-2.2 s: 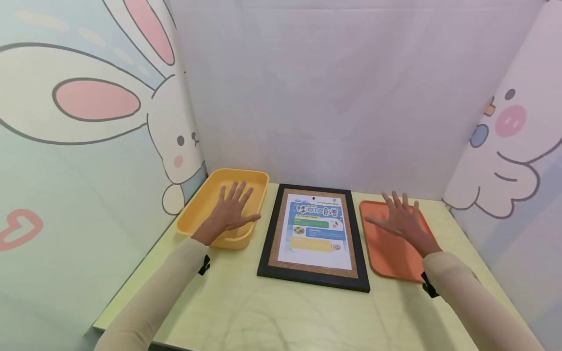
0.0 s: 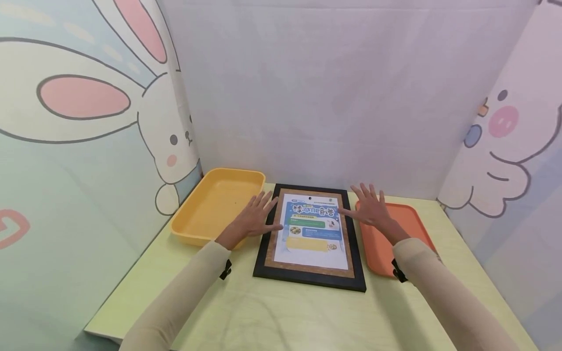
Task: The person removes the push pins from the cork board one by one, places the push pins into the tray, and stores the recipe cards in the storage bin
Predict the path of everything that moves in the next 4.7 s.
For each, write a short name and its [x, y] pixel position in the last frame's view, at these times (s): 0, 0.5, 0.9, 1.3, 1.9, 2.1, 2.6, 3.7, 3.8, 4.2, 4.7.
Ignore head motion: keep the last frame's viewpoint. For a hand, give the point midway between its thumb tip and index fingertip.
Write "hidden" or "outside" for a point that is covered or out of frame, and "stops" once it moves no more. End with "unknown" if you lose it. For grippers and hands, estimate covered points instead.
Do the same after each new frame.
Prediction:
left hand: [279, 214] [283, 217] [288, 219] [292, 220] [291, 221] stops

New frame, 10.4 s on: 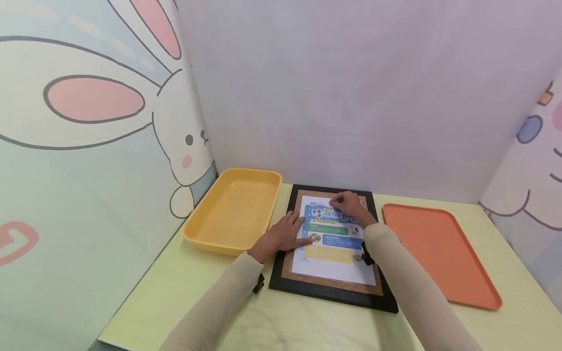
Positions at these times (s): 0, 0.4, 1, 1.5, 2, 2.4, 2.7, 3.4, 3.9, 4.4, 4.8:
black push pin: [331, 201] [331, 202] [333, 201] [335, 201] [340, 200] [342, 200] [345, 200] [354, 201] [363, 202] [373, 203] [376, 205]
right hand: [333, 204] [333, 204] [335, 203] [337, 203] [341, 203] [345, 204] [347, 203] [358, 204] [366, 205] [376, 207] [381, 207]

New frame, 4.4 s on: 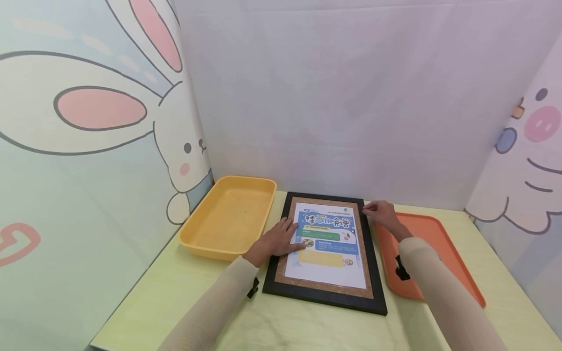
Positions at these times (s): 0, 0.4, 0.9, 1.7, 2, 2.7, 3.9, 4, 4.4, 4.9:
black push pin: [364, 209] [367, 210] [375, 211] [378, 215] [379, 217] [379, 218] hidden hidden hidden hidden
right hand: [367, 213] [371, 213] [379, 213] [384, 218] [385, 220] [385, 220] [380, 217] [379, 217] [375, 213] [368, 212]

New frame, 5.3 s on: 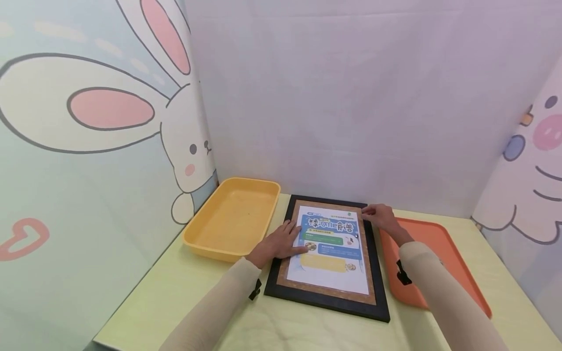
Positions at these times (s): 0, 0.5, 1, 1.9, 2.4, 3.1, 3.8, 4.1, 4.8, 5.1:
gold push pin: [350, 214] [350, 214] [350, 214] [348, 213] [349, 214] [348, 214] [349, 214] [351, 213] [357, 212] [362, 213]
right hand: [365, 216] [360, 217] [356, 217] [351, 216] [351, 216] [351, 217] [352, 216] [353, 216] [361, 216] [366, 216]

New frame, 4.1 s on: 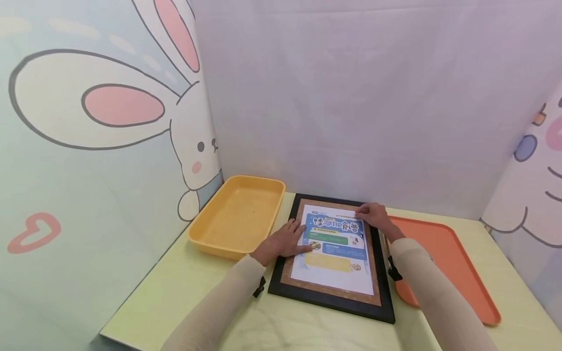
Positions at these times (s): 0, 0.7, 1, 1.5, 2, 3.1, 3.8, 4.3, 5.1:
gold push pin: [357, 213] [363, 212] [368, 213] [377, 214] [383, 217] [388, 225] stops
right hand: [359, 216] [367, 215] [372, 216] [381, 219] [387, 222] [393, 228] stops

